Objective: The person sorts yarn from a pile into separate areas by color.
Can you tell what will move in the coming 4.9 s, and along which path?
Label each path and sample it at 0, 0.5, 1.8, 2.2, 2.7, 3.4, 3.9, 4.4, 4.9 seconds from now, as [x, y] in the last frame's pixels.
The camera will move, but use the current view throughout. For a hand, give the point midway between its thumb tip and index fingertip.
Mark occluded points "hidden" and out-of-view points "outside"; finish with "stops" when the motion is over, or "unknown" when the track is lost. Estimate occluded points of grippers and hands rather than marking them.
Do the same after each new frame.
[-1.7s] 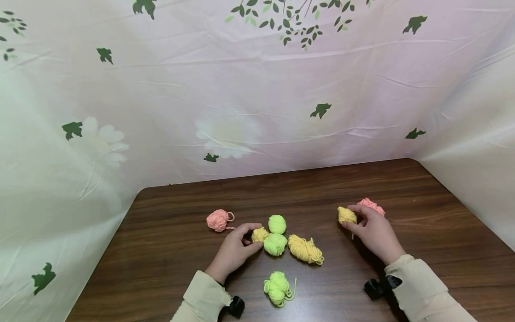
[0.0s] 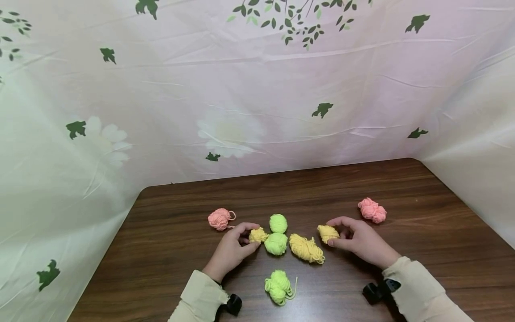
small yellow yarn ball with tail: [327, 233] [326, 236] [325, 240] [324, 240] [325, 240] [324, 241] [325, 236] [321, 227] [317, 217]
right hand: [332, 236] [330, 240] [329, 242] [329, 241] [328, 241] [327, 243] [328, 238] [325, 229] [322, 219]

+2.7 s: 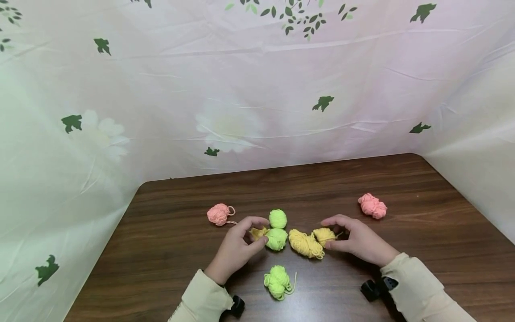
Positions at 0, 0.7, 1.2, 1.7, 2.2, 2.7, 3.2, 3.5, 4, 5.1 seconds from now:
small yellow yarn ball with tail: [324, 236] [324, 237] [325, 232] [321, 223] [317, 213] [315, 204] [314, 198] stops
right hand: [327, 237] [327, 239] [328, 234] [325, 225] [322, 215] [319, 205] [319, 199] [319, 196] [318, 194] [321, 193]

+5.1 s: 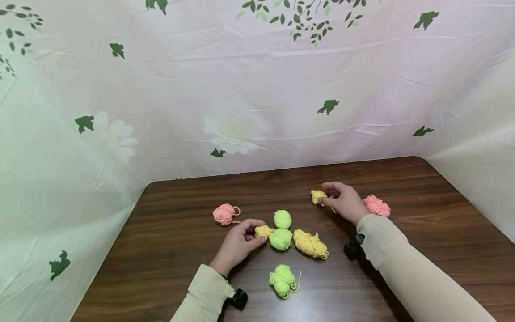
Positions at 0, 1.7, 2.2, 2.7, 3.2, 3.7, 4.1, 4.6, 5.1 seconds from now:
large yellow yarn bundle: [311, 244] [311, 244] [311, 244] [311, 244] [308, 242] [308, 241] [309, 237] [308, 223] [309, 211]
right hand: [326, 194] [318, 218] [315, 230] [312, 241] [312, 245] [313, 243] [312, 239] [314, 226] [315, 213]

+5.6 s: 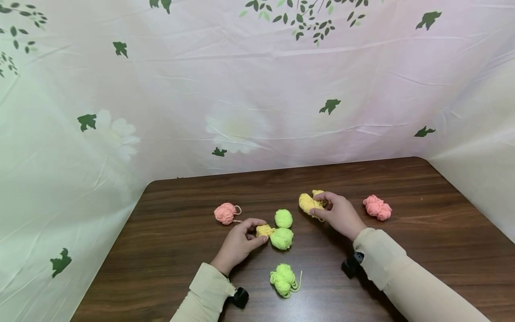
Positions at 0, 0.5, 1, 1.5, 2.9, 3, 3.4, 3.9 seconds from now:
small yellow yarn ball: [265, 232] [265, 231] [265, 231] [264, 231] [264, 229] [263, 228] [263, 223] [267, 212]
left hand: [270, 233] [270, 233] [270, 233] [270, 234] [268, 231] [268, 230] [267, 225] [272, 213]
right hand: [317, 207] [319, 204] [321, 204] [325, 205] [328, 196] stops

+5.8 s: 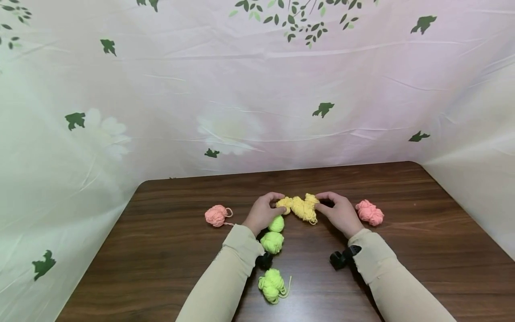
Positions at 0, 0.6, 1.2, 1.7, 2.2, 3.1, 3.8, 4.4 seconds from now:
left hand: [291, 204] [281, 203] [259, 203] [252, 205] [234, 199] [218, 205] [220, 212] [220, 213]
right hand: [320, 201] [320, 201] [320, 201] [320, 201] [323, 200] [342, 187] [363, 189] [373, 200]

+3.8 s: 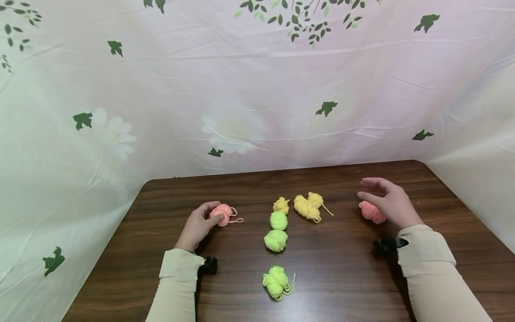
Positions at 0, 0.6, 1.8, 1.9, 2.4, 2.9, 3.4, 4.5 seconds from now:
oblong pink yarn bundle: [371, 212] [372, 211] [371, 204] [369, 203] [362, 197] [349, 193] [339, 194] [301, 205]
right hand: [366, 188] [376, 198] [375, 205] [374, 203] [365, 197] [351, 193] [340, 196] [303, 209]

